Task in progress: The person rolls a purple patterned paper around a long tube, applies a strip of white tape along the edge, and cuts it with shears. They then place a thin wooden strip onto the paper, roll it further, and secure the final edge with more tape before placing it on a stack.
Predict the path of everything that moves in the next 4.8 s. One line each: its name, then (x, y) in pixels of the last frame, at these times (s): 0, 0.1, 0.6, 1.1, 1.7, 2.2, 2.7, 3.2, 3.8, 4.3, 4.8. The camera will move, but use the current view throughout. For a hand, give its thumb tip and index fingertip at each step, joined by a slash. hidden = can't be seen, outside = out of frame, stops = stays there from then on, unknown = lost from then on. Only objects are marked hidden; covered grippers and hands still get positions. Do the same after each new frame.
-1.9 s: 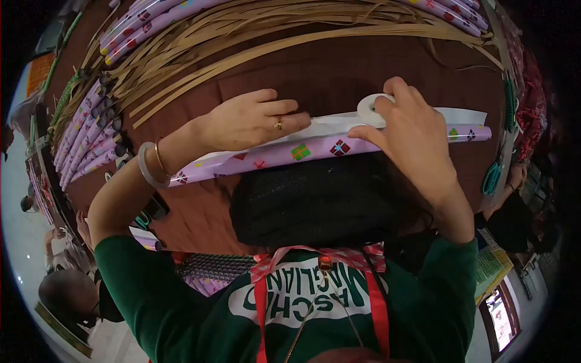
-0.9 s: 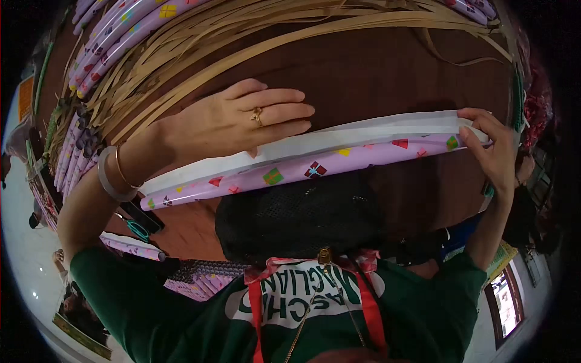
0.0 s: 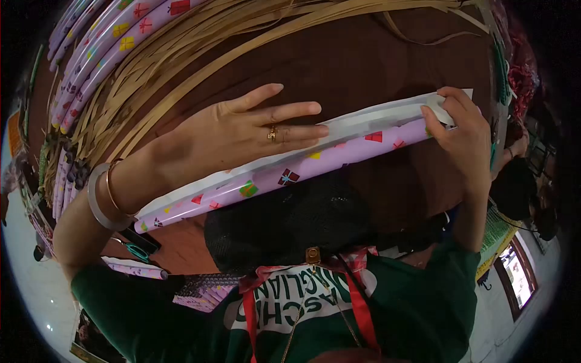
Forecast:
purple patterned wrapping paper roll: (292, 171) (293, 171) (291, 172) (292, 172) (297, 158) (307, 146) (314, 138) (330, 133) (326, 131) (331, 128) (343, 128)
white tape roll: (441, 109) (440, 109) (436, 108) (433, 106) (427, 105) (423, 102) (420, 103) (420, 102) (495, 114) (491, 107) (488, 104)
left hand: (274, 159)/(329, 144) (265, 157)/(321, 141) (250, 144)/(315, 135) (243, 157)/(311, 136) (237, 165)/(313, 138) (335, 122)/(375, 116) (339, 111)/(373, 108) (378, 112)/(389, 108) (378, 113)/(403, 110) (381, 116)/(417, 109) (374, 106)/(438, 101)
right hand: (429, 110)/(441, 101) (429, 109)/(441, 101) (426, 107)/(440, 102) (422, 106)/(439, 105) (420, 102)/(435, 100) (423, 101)/(432, 103) (423, 103)/(430, 106) (418, 108)/(430, 103) (486, 113)/(487, 114) (483, 103)/(490, 105) (480, 98)/(490, 103)

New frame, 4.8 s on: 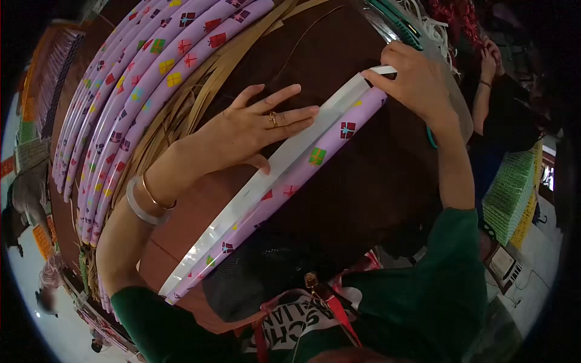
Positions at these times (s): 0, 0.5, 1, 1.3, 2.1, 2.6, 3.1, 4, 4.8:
white tape roll: (385, 70) (379, 71) (373, 71) (369, 76) (386, 59) (384, 58) (390, 62) (384, 58) (382, 56)
teal-handled shears: (430, 138) hidden hidden hidden (441, 121) (442, 137) (441, 121) (422, 93) (411, 97)
left hand: (260, 167)/(310, 123) (262, 169)/(308, 126) (269, 164)/(307, 125) (337, 91)/(339, 76) (385, 68)/(373, 57) (383, 67)/(368, 55) (389, 71)/(381, 59) (376, 65)/(368, 53) (374, 66)/(368, 53)
right hand: (369, 73)/(389, 67) (364, 72)/(384, 65) (364, 73)/(381, 61) (367, 63)/(380, 61) (442, 134)/(450, 117) (444, 139)/(443, 118) (443, 146)/(443, 111) (426, 105)/(432, 95) (407, 112)/(411, 98)

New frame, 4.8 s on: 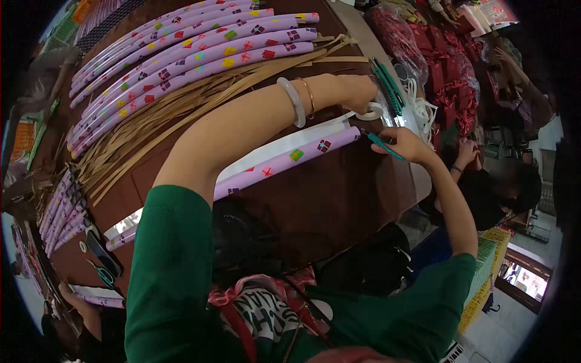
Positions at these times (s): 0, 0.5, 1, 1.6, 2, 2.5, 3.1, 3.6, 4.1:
purple patterned wrapping paper roll: (256, 171) (256, 171) (256, 171) (252, 171) (251, 176) (212, 187) (210, 190) stops
white tape roll: (369, 111) (369, 112) (363, 94) stops
teal-handled shears: (379, 142) (378, 144) (394, 153) (400, 160) stops
left hand: (359, 113)/(359, 104) (361, 114)/(357, 105) (362, 100)/(342, 101) (279, 144)/(291, 141) (281, 146)/(293, 139) (151, 196)/(154, 189) (139, 215)/(132, 209) stops
right hand: (372, 149)/(380, 145) (374, 150)/(382, 146) (394, 166)/(404, 156) (324, 120)/(322, 121) (324, 122)/(324, 118) (321, 123)/(327, 119) (347, 116)/(354, 111) (233, 163)/(242, 153) (312, 131)/(322, 125)

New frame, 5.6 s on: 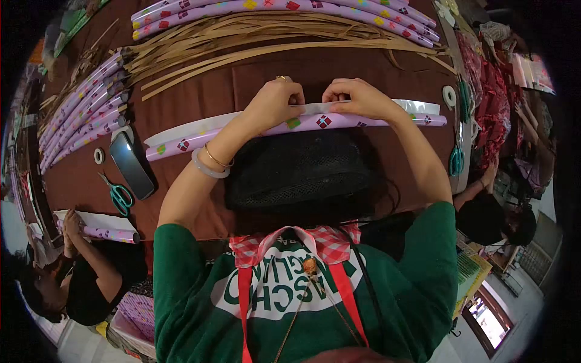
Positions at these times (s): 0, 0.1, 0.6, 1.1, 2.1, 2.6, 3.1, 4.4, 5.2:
purple patterned wrapping paper roll: (307, 120) (307, 120) (304, 119) (309, 119) (311, 123) (311, 122) (306, 122) (319, 122) (323, 124)
left hand: (301, 110)/(299, 103) (300, 109)/(298, 101) (303, 108)/(307, 102) (304, 109)/(304, 102) (298, 120)/(305, 109) (298, 131)/(305, 118) stops
right hand: (332, 111)/(327, 103) (332, 111)/(327, 104) (334, 110)/(326, 101) (391, 93)/(391, 85) (426, 131)/(429, 123) (339, 125)/(338, 114) (327, 126)/(326, 117) (400, 126)/(402, 118) (377, 121)/(384, 113)

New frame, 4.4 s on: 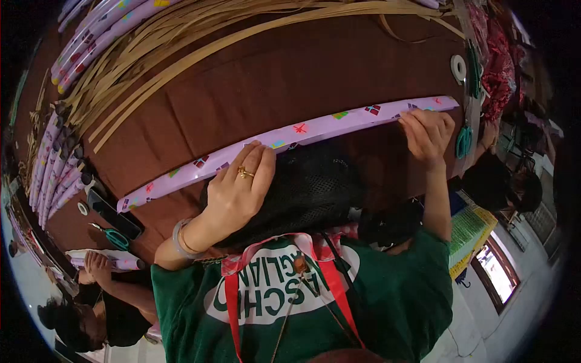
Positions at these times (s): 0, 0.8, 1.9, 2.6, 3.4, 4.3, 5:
purple patterned wrapping paper roll: (290, 134) (297, 132) (295, 133) (241, 150) (220, 155) (218, 150) (218, 150)
thin tan wooden strip: (245, 34) (245, 34) (245, 34) (245, 34) (245, 34) (222, 35) outside
right hand: (399, 120)/(403, 115) (370, 120)/(378, 113) (447, 107)/(452, 96) (287, 146)/(280, 143) (268, 107)/(268, 98) (185, 68)/(186, 56) (180, 28)/(163, 22)

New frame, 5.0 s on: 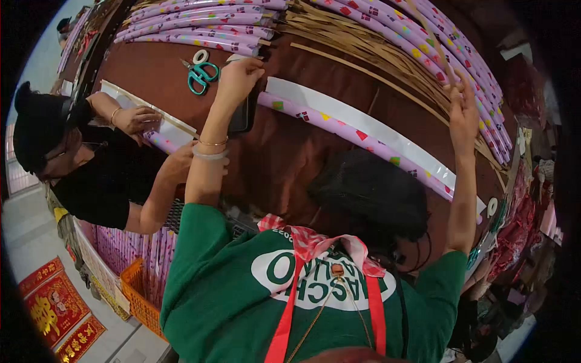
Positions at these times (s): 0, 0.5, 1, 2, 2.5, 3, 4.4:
purple patterned wrapping paper roll: (377, 143) (348, 133) (343, 129) (340, 128) (339, 127) (338, 127) (335, 127)
thin tan wooden strip: (445, 62) (374, 102) (383, 113) (301, 50) (302, 51) (301, 53) (386, 124)
left hand: (260, 70)/(258, 62) (265, 78)/(261, 72) (270, 83)/(261, 72) stops
right hand: (447, 90)/(442, 79) (273, 80)/(274, 77) stops

